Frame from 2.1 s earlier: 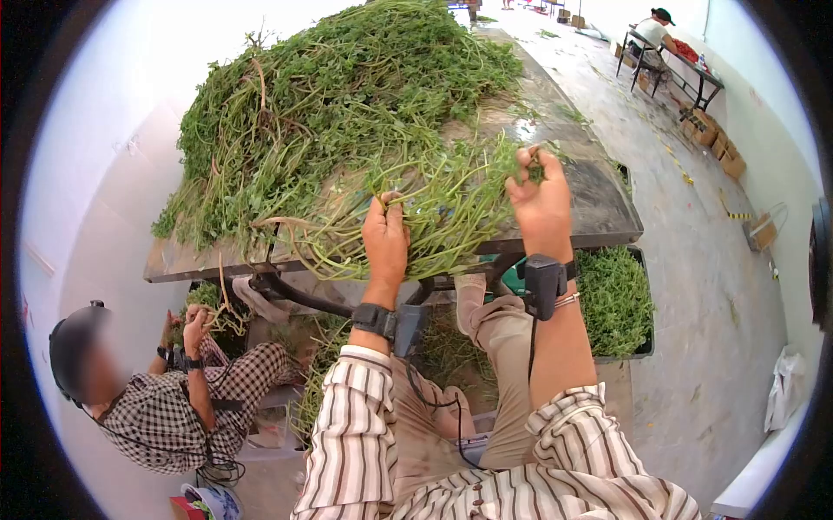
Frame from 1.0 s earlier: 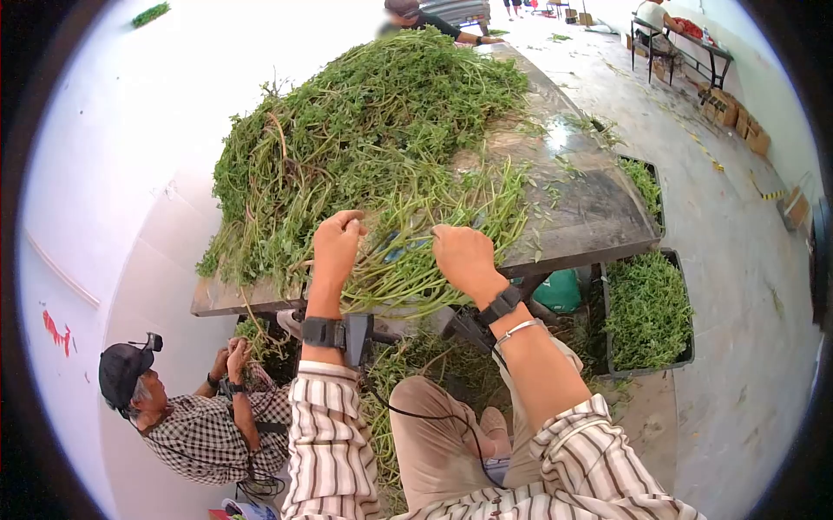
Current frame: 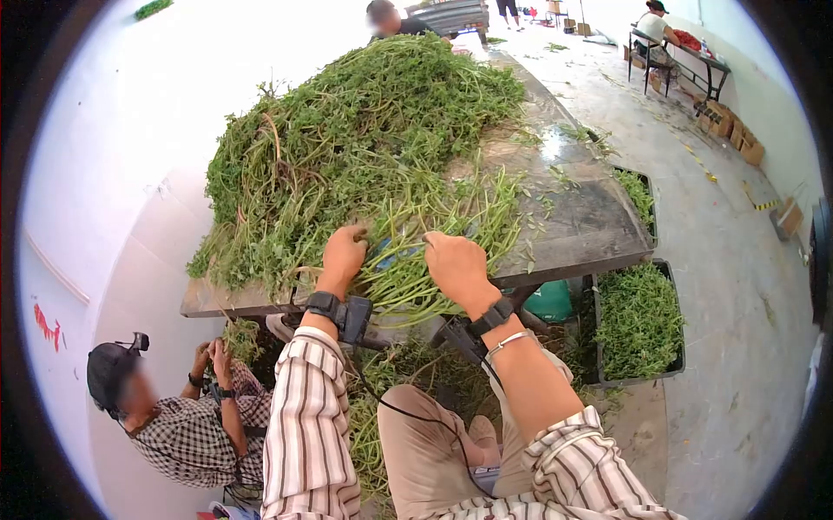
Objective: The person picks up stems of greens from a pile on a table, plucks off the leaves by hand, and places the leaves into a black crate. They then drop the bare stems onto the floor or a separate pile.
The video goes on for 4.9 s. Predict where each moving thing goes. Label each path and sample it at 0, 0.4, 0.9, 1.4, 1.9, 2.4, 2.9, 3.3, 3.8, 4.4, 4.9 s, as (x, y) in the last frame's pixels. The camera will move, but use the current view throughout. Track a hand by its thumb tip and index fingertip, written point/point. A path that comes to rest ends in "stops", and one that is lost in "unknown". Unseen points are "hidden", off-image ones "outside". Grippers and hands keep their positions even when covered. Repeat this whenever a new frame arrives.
bunch of long green stems: (410, 263) (400, 261) (401, 266) (413, 262) (419, 257) stops
left hand: (362, 241)/(361, 229) (336, 232)/(336, 224) (359, 259)/(359, 249) (364, 265)/(364, 254) (366, 266)/(367, 251) (365, 263)/(367, 251) (366, 263)/(371, 251) (365, 263)/(370, 251) (366, 262)/(371, 250) (419, 266)/(406, 246) (442, 261)/(434, 248)
right hand: (430, 244)/(431, 243) (429, 245)/(431, 242) (380, 236)/(376, 224) (367, 265)/(379, 260) (372, 257)/(383, 262) (378, 244)/(373, 254) (503, 214)/(510, 223) (489, 230)/(507, 237) (499, 211)/(495, 220) (502, 198)/(496, 203) (523, 197)/(518, 201)

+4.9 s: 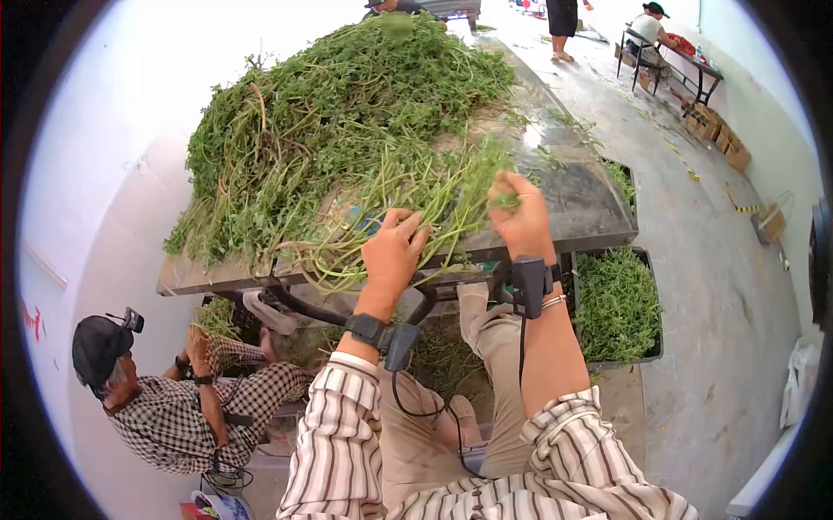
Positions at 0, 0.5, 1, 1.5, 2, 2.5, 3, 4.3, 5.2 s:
bunch of long green stems: (410, 227) (407, 224) (398, 219) (357, 222) (389, 215) (406, 218) (406, 219) (424, 210) (413, 219)
handful of plucked leaves: (505, 200) (572, 206) hidden hidden hidden hidden hidden hidden hidden
left hand: (428, 231)/(419, 217) (425, 229)/(417, 217) (424, 230)/(416, 214) (417, 228)/(402, 202) (421, 235)/(414, 220) (387, 196)/(359, 187) (433, 254)/(391, 200) (417, 169)/(433, 152) (386, 139)/(396, 131)
right hand: (511, 171)/(506, 174) (590, 175)/(579, 171) (659, 238)/(666, 222) (304, 234)/(279, 225) (415, 210)/(411, 199) (423, 211)/(418, 200) (427, 201)/(423, 194) (420, 211)/(420, 209) (419, 207)/(417, 204)

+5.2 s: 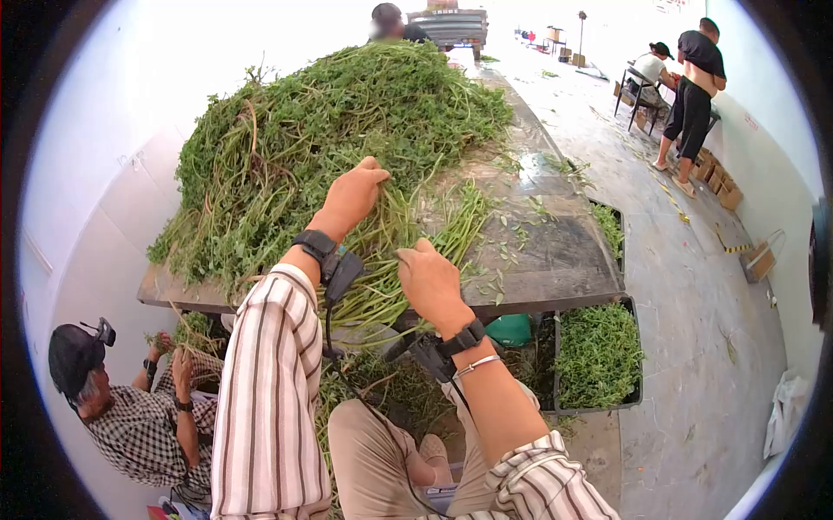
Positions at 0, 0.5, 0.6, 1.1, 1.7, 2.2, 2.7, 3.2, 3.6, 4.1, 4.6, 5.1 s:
bunch of long green stems: (397, 273) (387, 278) (387, 279) (384, 279) (404, 277) (406, 277) (424, 280) (438, 301) stops
leafy green sprig: hidden hidden hidden hidden (399, 208) (394, 197) (405, 191) (426, 190) (469, 149) (468, 143) (440, 138) (504, 186)
left hand: (375, 184)/(386, 176) (329, 172)/(339, 164) (316, 176)/(323, 165) (395, 220)/(398, 212) (378, 201)/(381, 203) (371, 177)/(372, 184) (408, 220)/(416, 211) (415, 239)/(428, 214) (420, 244)/(442, 217) (447, 192)/(449, 188) (443, 207)/(443, 213) (445, 230)/(441, 235)
right hand: (403, 262)/(402, 258) (405, 262)/(403, 258) (404, 262)/(404, 257) (403, 262)/(403, 257) (406, 262)/(404, 257) (406, 263)/(405, 258) (417, 251)/(413, 239) (437, 241)/(451, 215) (446, 233)/(453, 218) (442, 235)/(444, 223) (463, 214)/(469, 193) (467, 206)/(453, 204)

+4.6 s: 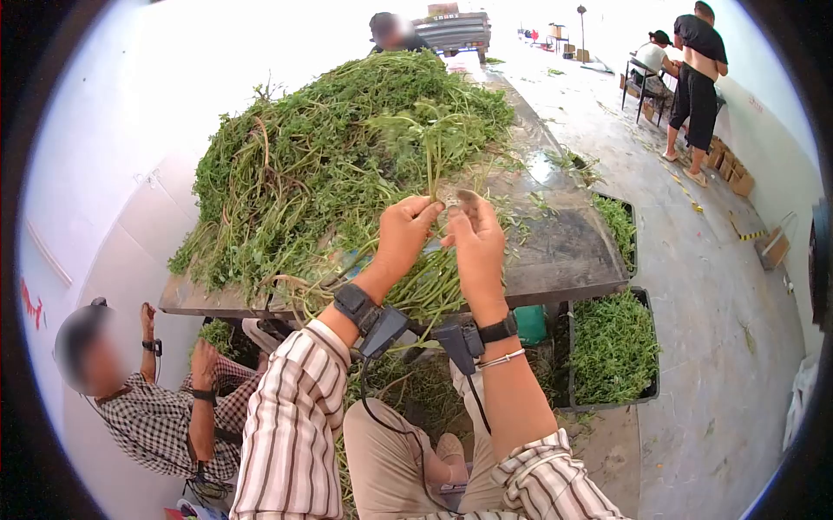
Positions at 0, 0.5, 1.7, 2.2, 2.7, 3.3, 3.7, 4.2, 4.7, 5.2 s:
leafy green sprig: (432, 143) (493, 182) (426, 184) (413, 194) (410, 208) (389, 216) (382, 214) (384, 201) (398, 219) (398, 217)
left hand: (439, 206)/(441, 212) (442, 228)/(438, 233) (369, 191)/(375, 192) (326, 173)/(338, 183) (389, 214)/(397, 201) (345, 235)/(349, 228) (344, 234)/(345, 226) (295, 184)/(303, 181) (379, 209)/(377, 201) (386, 242)/(391, 227)
right hand: (456, 211)/(462, 192) (458, 203)/(447, 202) (448, 213)/(433, 228) (438, 222)/(439, 237) (421, 238)/(431, 247) (422, 239)/(432, 247) (415, 240)/(424, 246) (427, 236)/(434, 240) (413, 246)/(421, 250) (409, 249)/(421, 254)

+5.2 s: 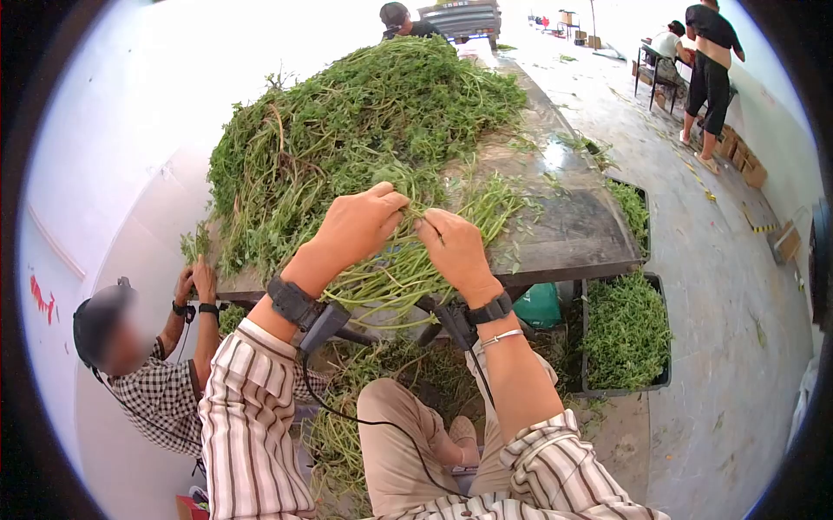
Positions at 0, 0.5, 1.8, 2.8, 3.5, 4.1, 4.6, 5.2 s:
bunch of long green stems: (406, 266) (406, 266) (406, 266) (406, 266) (406, 266) (406, 266) (447, 248) (399, 258)
leafy green sprig: (409, 192) (407, 203) (410, 202) (366, 196) (427, 218) (432, 220) (526, 242) hidden
left hand: (397, 216)/(402, 202) (397, 226)/(394, 214) (396, 217)/(399, 204) (326, 165)/(343, 159) (426, 179)/(429, 190) (417, 195)/(410, 165) (428, 240)/(412, 209) (429, 241)/(414, 214)
right hand: (420, 223)/(431, 228) (418, 222)/(431, 228) (417, 220)/(429, 227) (422, 208)/(424, 180) (434, 196)/(411, 197) (432, 202)/(431, 191) (532, 228)/(524, 218) (647, 288)/(663, 273)

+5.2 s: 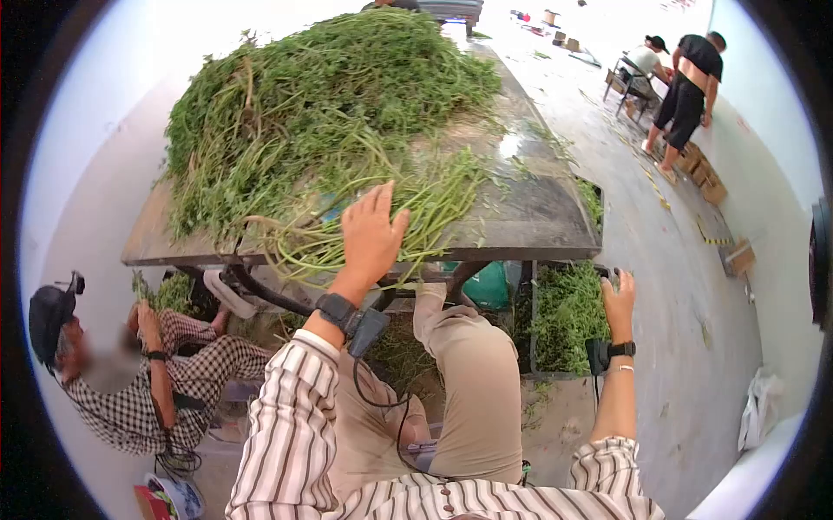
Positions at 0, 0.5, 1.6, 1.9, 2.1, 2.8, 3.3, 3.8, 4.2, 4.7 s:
bunch of long green stems: (384, 227) (376, 232) (430, 214) (361, 224) (364, 220) (386, 220) (391, 223) (388, 222) (382, 223) (381, 224)
left hand: (402, 213)/(389, 184) (404, 215)/(395, 190) (403, 221)/(395, 196) (397, 224)/(391, 205) (404, 222)/(399, 203) (381, 192)/(361, 170) (412, 250)/(387, 200) (415, 241)/(398, 201) stops
right hand: (602, 278)/(617, 267) (558, 183)/(546, 147) (368, 186)/(360, 177) (379, 179)/(380, 160) (405, 205)/(404, 194) (414, 207)/(412, 197) (417, 206)/(415, 196) (418, 199)/(420, 175) (413, 199)/(419, 168) (416, 192)/(417, 176)

